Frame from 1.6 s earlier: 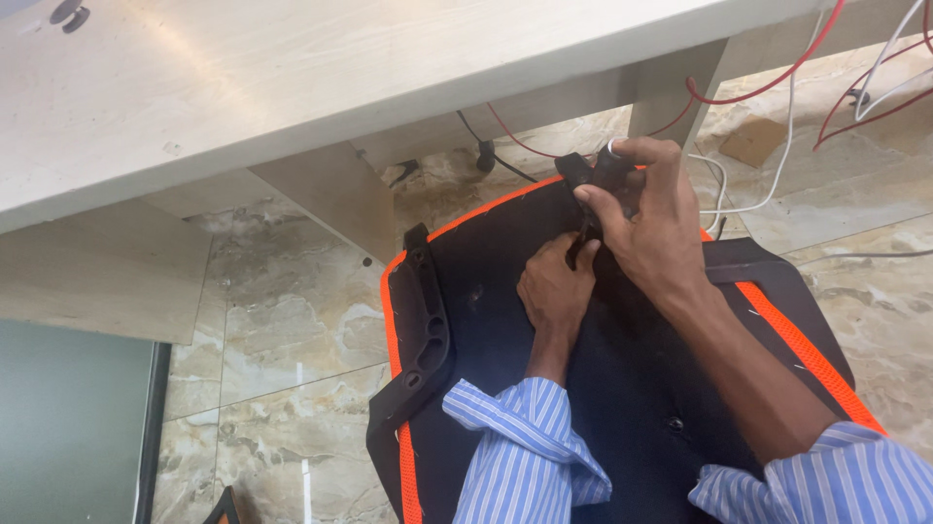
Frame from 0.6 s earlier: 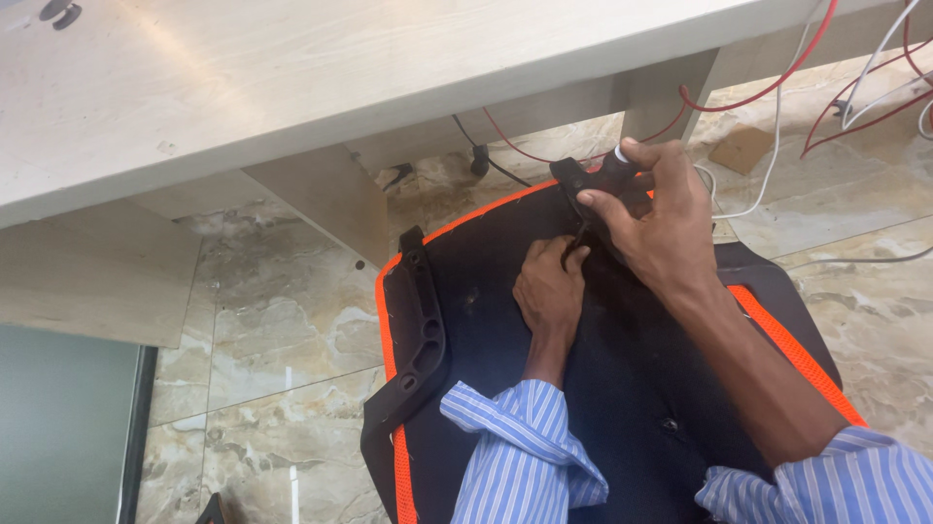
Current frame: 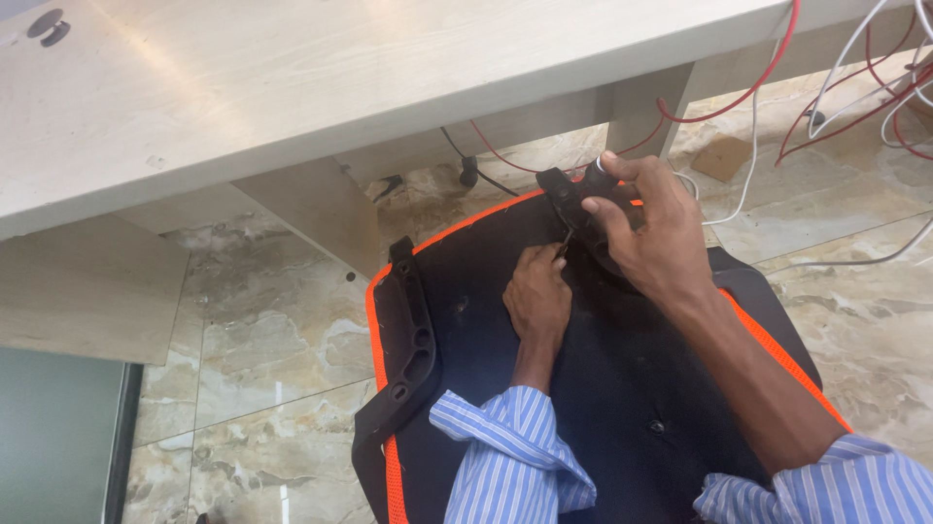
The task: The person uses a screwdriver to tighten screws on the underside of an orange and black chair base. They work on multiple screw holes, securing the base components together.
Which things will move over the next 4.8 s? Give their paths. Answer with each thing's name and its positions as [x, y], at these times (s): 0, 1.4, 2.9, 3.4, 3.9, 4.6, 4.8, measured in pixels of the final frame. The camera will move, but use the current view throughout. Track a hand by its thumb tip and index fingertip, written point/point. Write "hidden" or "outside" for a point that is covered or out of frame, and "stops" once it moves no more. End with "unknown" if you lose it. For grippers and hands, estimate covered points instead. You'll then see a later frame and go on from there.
black-handled screwdriver with silver cap: [589, 195] [566, 219] [571, 221] [571, 217] [565, 214] [571, 207] [559, 209]
right hand: [589, 200]/[611, 167] [557, 233]/[571, 195] [558, 230]/[571, 187] [565, 230]/[582, 191] [559, 230]/[572, 192] [552, 220]/[579, 177] [552, 220]/[559, 181]

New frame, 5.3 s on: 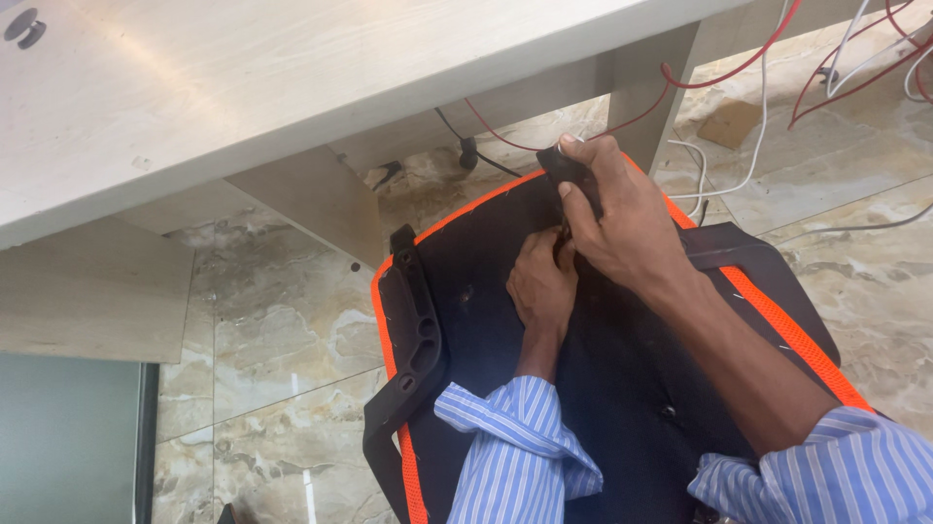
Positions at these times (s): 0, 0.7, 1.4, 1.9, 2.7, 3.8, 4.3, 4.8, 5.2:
black-handled screwdriver with silver cap: [573, 178] [574, 183] [570, 181] [551, 193] [569, 179] [555, 197] [556, 191] stops
right hand: [560, 185]/[566, 141] [559, 200]/[576, 145] [565, 193]/[564, 143] [559, 208]/[544, 161] [556, 190]/[560, 135] [547, 217]/[543, 156] [547, 211]/[541, 155] [566, 205]/[555, 148] [552, 205]/[554, 148]

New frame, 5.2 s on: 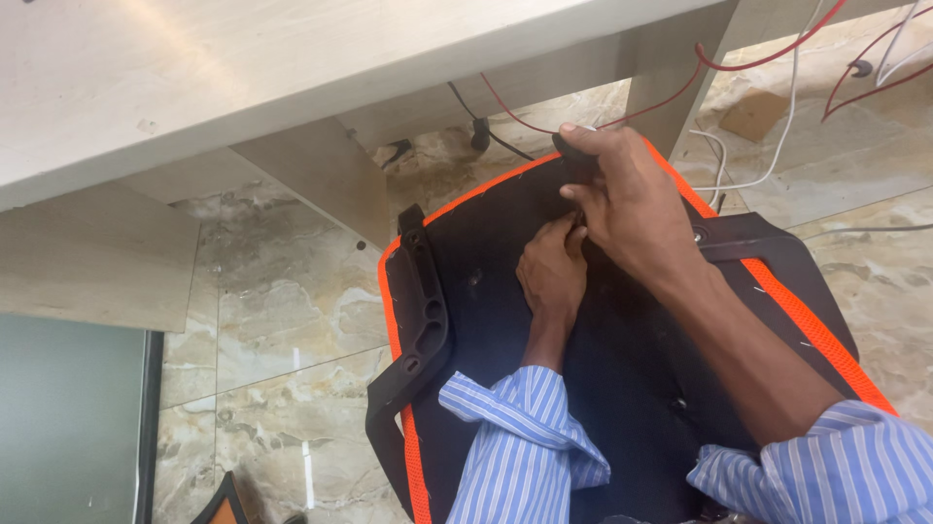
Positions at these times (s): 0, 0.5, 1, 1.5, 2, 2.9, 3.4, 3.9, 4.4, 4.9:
black-handled screwdriver with silver cap: [579, 170] [570, 173] [580, 170] [572, 168] [579, 164] [558, 181] [563, 176] [588, 168] [593, 179] [576, 183]
left hand: [580, 227]/[576, 214] [576, 229]/[574, 217] [579, 226]/[577, 223] [593, 228]/[574, 233] [576, 231]/[572, 221] [585, 232]/[570, 227] [583, 233]/[569, 230] [587, 227]/[571, 220] [586, 227]/[574, 220] [579, 230]/[568, 224]
right hand: [567, 187]/[572, 127] [568, 194]/[566, 128] [571, 186]/[593, 111] [565, 187]/[575, 121] [568, 178]/[582, 121] [554, 199]/[547, 142] [557, 193]/[550, 139] [572, 182]/[581, 126] [567, 197]/[599, 131] [550, 203]/[593, 154]

